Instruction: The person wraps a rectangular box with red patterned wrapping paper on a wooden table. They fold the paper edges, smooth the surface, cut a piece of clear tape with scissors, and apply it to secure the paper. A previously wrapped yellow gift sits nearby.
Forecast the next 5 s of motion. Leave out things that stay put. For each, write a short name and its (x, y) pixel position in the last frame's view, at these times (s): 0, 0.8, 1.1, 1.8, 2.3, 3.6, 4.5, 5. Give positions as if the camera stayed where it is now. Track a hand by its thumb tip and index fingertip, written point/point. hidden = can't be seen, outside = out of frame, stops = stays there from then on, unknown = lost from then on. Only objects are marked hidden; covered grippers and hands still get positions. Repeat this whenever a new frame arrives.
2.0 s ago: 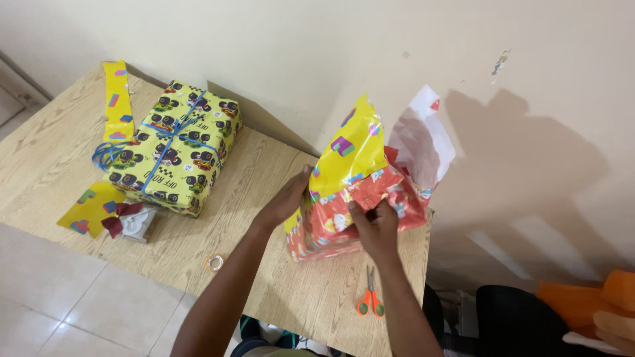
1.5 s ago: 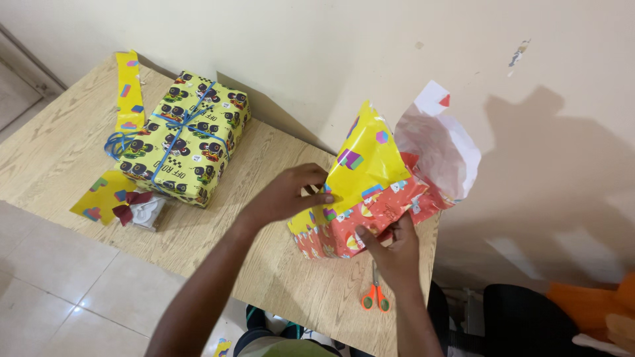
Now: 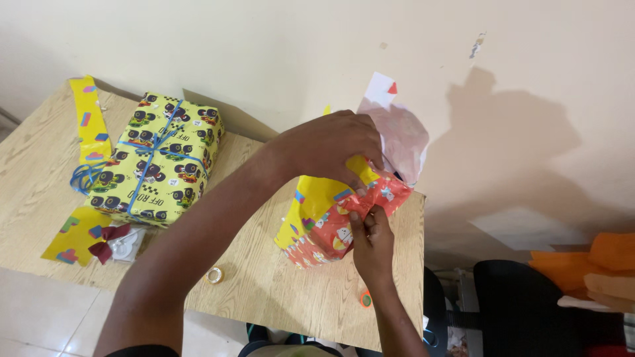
box in red and yellow patterned wrapping paper: (342, 206) (343, 203) (346, 203) (347, 195) (347, 193) (344, 198) (341, 197) (338, 195)
left hand: (360, 197)/(374, 171) (366, 164)/(359, 152) (361, 165)/(356, 155) (367, 164)/(372, 128) (339, 228)/(363, 200) (349, 214)/(365, 187) (294, 194)/(290, 184) (301, 185)/(294, 183)
right hand: (353, 213)/(357, 213) (343, 221)/(358, 221) (337, 232)/(351, 228) (336, 243)/(344, 228) (332, 246)/(339, 231) (320, 248)/(333, 229) stops

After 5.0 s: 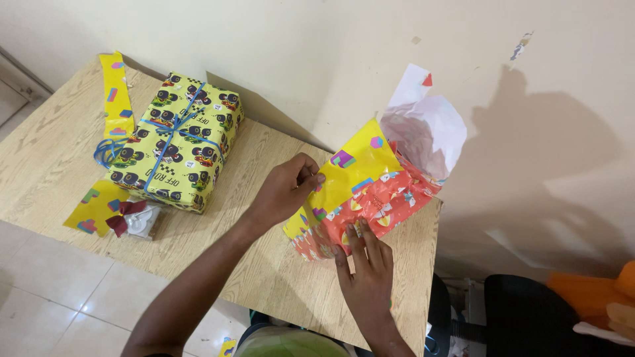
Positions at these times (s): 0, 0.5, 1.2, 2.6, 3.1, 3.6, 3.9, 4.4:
left hand: (322, 179)/(314, 177) (327, 193)/(312, 192) (327, 177)/(313, 162) (380, 218)/(382, 197) (385, 220)/(389, 193) (385, 225)/(385, 167) (385, 222)/(383, 165) (396, 235)/(396, 181)
right hand: (338, 249)/(351, 227) (338, 247)/(351, 225) (340, 251)/(350, 225) (401, 201)/(405, 172) (395, 198)/(420, 165) (415, 183)/(421, 158) (412, 185)/(413, 166) (432, 164)/(429, 172)

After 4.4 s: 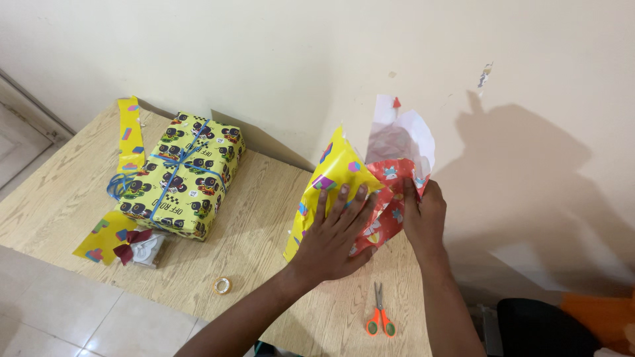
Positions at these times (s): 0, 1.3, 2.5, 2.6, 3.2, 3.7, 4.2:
left hand: (376, 246)/(369, 194) (352, 234)/(347, 218) (319, 178)/(348, 159) (328, 178)/(355, 152) (393, 162)/(373, 161) (391, 165)/(375, 162) (387, 159)/(370, 161)
right hand: (409, 180)/(409, 187) (364, 220)/(372, 181) (363, 223)/(365, 185) (363, 223)/(365, 186) (360, 223)/(366, 186) (359, 224)/(366, 185) (354, 228)/(360, 191)

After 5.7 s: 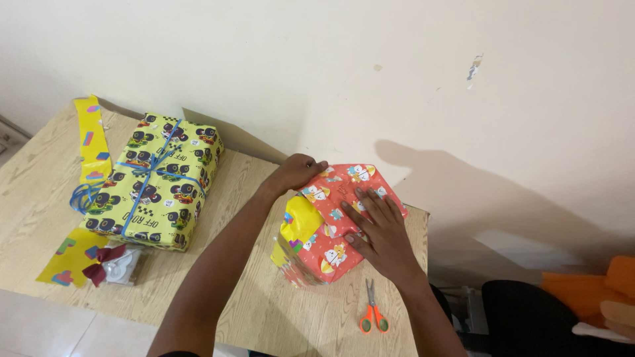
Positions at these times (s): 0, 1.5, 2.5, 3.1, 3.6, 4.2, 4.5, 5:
box in red and yellow patterned wrapping paper: (334, 223) (337, 227) (340, 227) (347, 226) (347, 227) (349, 234) (347, 237) (346, 243)
left hand: (328, 162)/(311, 175) (320, 198)/(306, 218) (334, 202)/(304, 166) (335, 202)/(310, 169) (334, 203)/(314, 173) (332, 202)/(312, 176) (334, 207)/(313, 179) (330, 208)/(307, 186)
right hand: (346, 234)/(344, 202) (338, 255)/(332, 222) (336, 256)/(330, 224) (382, 187)/(384, 182) (386, 183)/(380, 190) (383, 196)/(379, 190) (368, 199)/(371, 188) (360, 206)/(366, 192)

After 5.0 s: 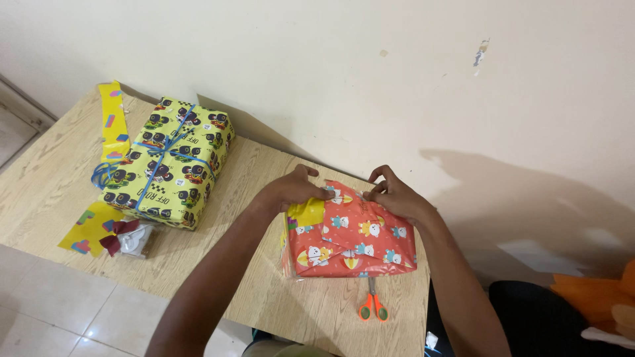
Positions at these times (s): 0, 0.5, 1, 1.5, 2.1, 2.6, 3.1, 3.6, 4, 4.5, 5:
left hand: (333, 196)/(313, 175) (328, 196)/(313, 177) (327, 199)/(309, 173) (323, 194)/(309, 176) (325, 189)/(315, 183) (333, 187)/(339, 194) (344, 196)/(351, 201) (344, 183)/(353, 171) (331, 182)/(325, 192) (335, 185)/(332, 191) (350, 184)/(356, 184)
right hand: (364, 196)/(371, 183) (362, 196)/(364, 191) (354, 208)/(345, 190) (345, 221)/(340, 200) (345, 223)/(340, 200) (342, 225)/(339, 202) (339, 228)/(336, 201) (338, 228)/(333, 199) (340, 229)/(334, 201) stops

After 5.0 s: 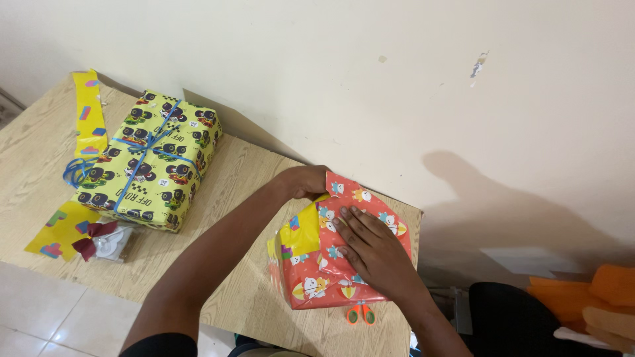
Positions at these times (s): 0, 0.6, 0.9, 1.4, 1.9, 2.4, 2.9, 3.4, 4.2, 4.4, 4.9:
box in red and yellow patterned wrapping paper: (337, 249) (339, 253) (339, 254) (338, 252) (341, 249) (340, 241) (336, 236) (338, 237) (339, 240) stops
left hand: (347, 193)/(352, 192) (339, 194)/(353, 187) (352, 194)/(358, 186) (345, 193)/(345, 197) (349, 181)/(347, 194) (347, 167)/(343, 176) (353, 163)/(332, 170) (362, 183)/(346, 160) (321, 212)/(314, 211) (325, 211)/(310, 214) (325, 210)/(304, 213)
right hand: (340, 248)/(336, 219) (340, 252)/(337, 220) (341, 251)/(337, 219) (340, 250)/(338, 218) (391, 210)/(405, 175) (423, 176)/(399, 155) (384, 191)/(391, 165) (395, 187)/(383, 176) (408, 225)/(428, 195) (373, 283)/(404, 235) (380, 271)/(383, 233)

